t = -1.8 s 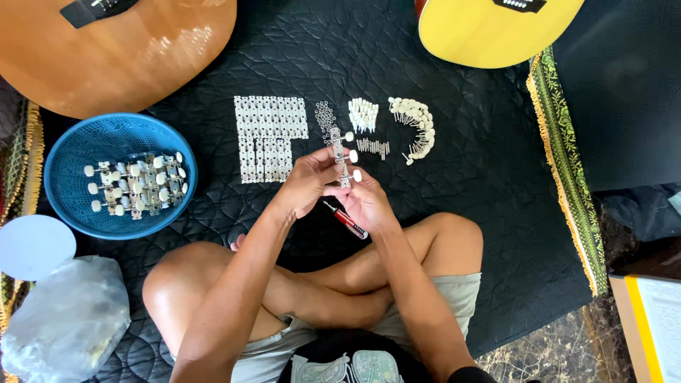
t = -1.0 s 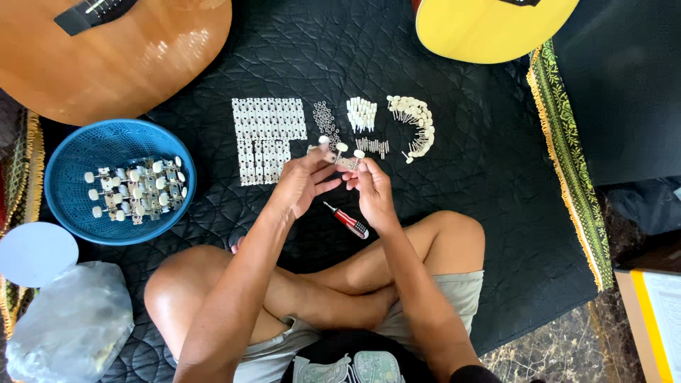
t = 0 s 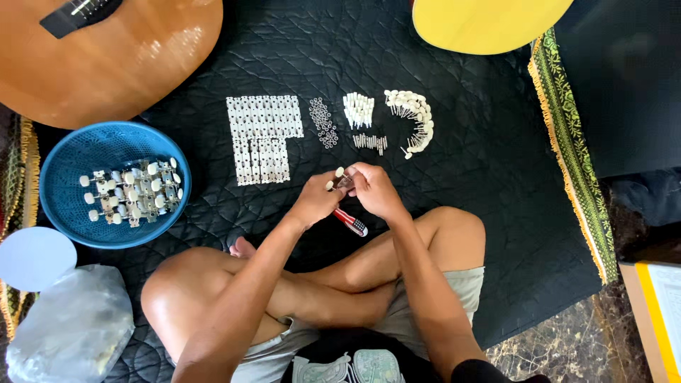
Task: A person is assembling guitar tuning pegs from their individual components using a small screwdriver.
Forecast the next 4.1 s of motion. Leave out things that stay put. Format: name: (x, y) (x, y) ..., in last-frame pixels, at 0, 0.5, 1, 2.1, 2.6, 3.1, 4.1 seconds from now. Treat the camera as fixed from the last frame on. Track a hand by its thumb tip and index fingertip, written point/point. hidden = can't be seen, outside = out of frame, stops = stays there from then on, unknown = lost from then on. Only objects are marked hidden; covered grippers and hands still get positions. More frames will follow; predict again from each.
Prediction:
three-knob guitar tuner assembly: (342, 183) (336, 180) (334, 177) (320, 159) stops
left hand: (343, 189)/(344, 179) (343, 184)/(341, 179) (341, 182)/(336, 174) (327, 157)/(327, 156) (322, 152)/(321, 152) stops
right hand: (353, 171)/(348, 183) (347, 168)/(341, 175) (346, 163)/(340, 170) (335, 146)/(336, 146) (349, 151)/(348, 149) (325, 152)/(324, 150) (324, 152)/(327, 145)

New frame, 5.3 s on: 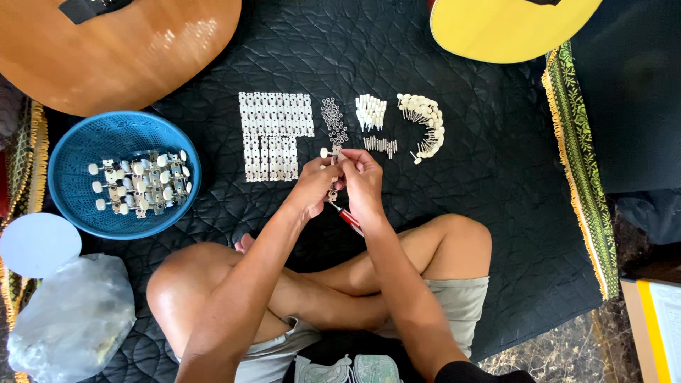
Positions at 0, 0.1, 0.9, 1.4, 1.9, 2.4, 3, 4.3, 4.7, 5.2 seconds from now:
small red-handled screwdriver: (348, 218) (348, 218) (348, 218) (348, 218) (348, 218) (348, 218) (391, 180) (363, 170) stops
left hand: (343, 170)/(343, 162) (344, 170)/(344, 163) (343, 169)/(341, 165) (343, 170)/(340, 163) (343, 173)/(342, 165) (341, 167)/(337, 164) (341, 169)/(335, 164) (341, 174)/(336, 166) (333, 169)/(329, 161) (334, 168)/(328, 159)
right hand: (340, 158)/(339, 153) (340, 158)/(340, 153) (338, 158)/(339, 156) (337, 159)/(340, 157) (341, 158)/(341, 157) (358, 177)/(356, 171) (391, 191)/(394, 177) (370, 178)/(364, 166) (370, 179)/(363, 166) (367, 178)/(360, 172)

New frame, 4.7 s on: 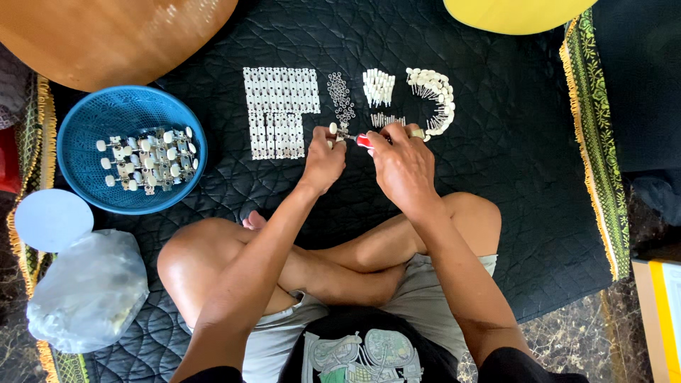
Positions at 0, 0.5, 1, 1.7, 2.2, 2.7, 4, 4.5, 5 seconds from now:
small red-handled screwdriver: (367, 141) (368, 142) (368, 149) (368, 157) (366, 160) (363, 163) (369, 158) (373, 153) (376, 152)
left hand: (338, 144)/(334, 136) (339, 143)/(333, 133) (335, 140)/(331, 127) (334, 139)/(329, 119) (332, 140)/(327, 119) (334, 144)/(326, 122) (332, 143)/(323, 122) (332, 142)/(323, 126) (332, 145)/(324, 132)
right hand: (376, 151)/(369, 138) (372, 150)/(366, 144) (369, 156)/(371, 145) (371, 162)/(372, 156) (378, 160)/(368, 158) (362, 170)/(370, 157) (370, 162)/(374, 155) (389, 151)/(383, 149) (377, 165)/(390, 145)

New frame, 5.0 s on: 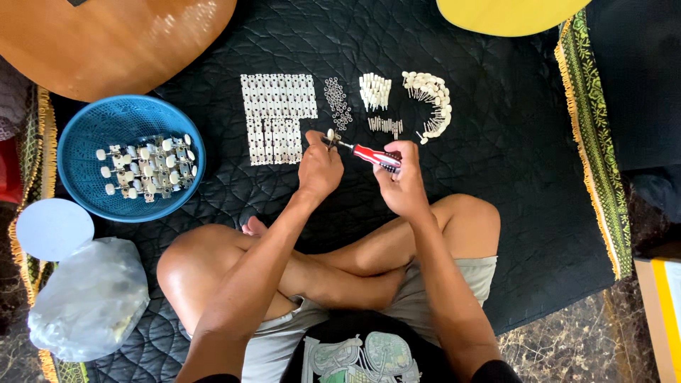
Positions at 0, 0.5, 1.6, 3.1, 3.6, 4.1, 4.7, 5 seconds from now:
three-knob guitar tuner assembly: (333, 143) (334, 146) (345, 151) (342, 150) (340, 149) (336, 149) (341, 145) (338, 144)
small red-handled screwdriver: (372, 155) (370, 152) (367, 146) (363, 142) stops
left hand: (330, 150)/(321, 137) (333, 150)/(327, 141) (347, 157)/(341, 151) (346, 154)/(340, 148) (345, 154)/(339, 147) (343, 152)/(336, 147) stops
right hand: (374, 169)/(387, 149) (381, 154)/(386, 144) (372, 155)/(368, 130) (366, 149)/(372, 131) (362, 148)/(362, 132) (362, 138)/(373, 135) (360, 153)/(365, 134) (365, 151)/(368, 128)

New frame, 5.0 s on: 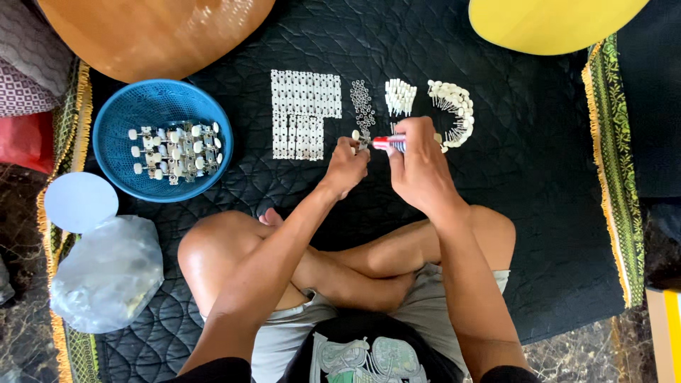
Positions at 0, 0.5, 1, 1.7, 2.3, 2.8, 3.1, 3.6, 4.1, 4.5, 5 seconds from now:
three-knob guitar tuner assembly: (362, 145) (363, 147) (358, 146) (323, 121) (159, 125) (151, 142) stops
small red-handled screwdriver: (387, 143) (384, 143) (382, 143) (382, 184) (375, 182) stops
left hand: (365, 151)/(358, 147) (366, 153)/(359, 148) (361, 151)/(354, 147) (331, 110)/(336, 132) (142, 106)/(156, 108) (163, 151)/(144, 142) (152, 146)/(146, 142) (149, 155)/(150, 150) (139, 148)/(119, 142) (135, 144)/(121, 143) (133, 146)/(122, 145)
right hand: (392, 152)/(398, 130) (390, 144)/(399, 133) (386, 149)/(395, 137) (392, 189)/(391, 186) (368, 195)/(382, 190) stops

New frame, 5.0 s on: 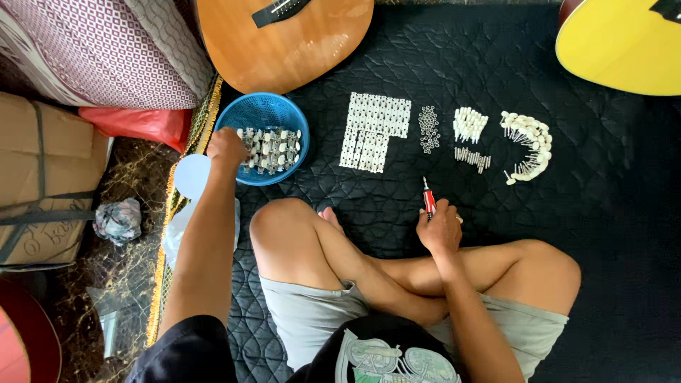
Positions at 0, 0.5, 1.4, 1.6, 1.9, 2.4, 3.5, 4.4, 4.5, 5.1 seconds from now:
metal tuner base plate: (383, 154) (383, 154) (383, 154) (383, 154) (383, 154) (394, 167) (404, 181) (409, 176) (410, 176) (415, 174)
tuning key shaft with white knob: (509, 179) (509, 179) (509, 179) (509, 179) (509, 179) (509, 179) (508, 179) (503, 178) (498, 181) (456, 182)
left hand: (237, 141)/(229, 140) (241, 143)/(238, 145) (369, 145)/(364, 143) (377, 164)/(374, 161) (373, 158)/(367, 157) (381, 156)/(372, 152) (409, 180)/(418, 178) (410, 178)/(421, 173) (411, 178)/(421, 174) (412, 180)/(424, 180)
right hand: (421, 213)/(438, 209) (421, 214)/(437, 209) (417, 214)/(437, 205) (398, 202)/(401, 191) (377, 181)/(379, 165) (385, 184)/(390, 181) (498, 194)/(501, 183) (497, 191)/(504, 182) (496, 190)/(502, 185) (462, 187)/(458, 179)

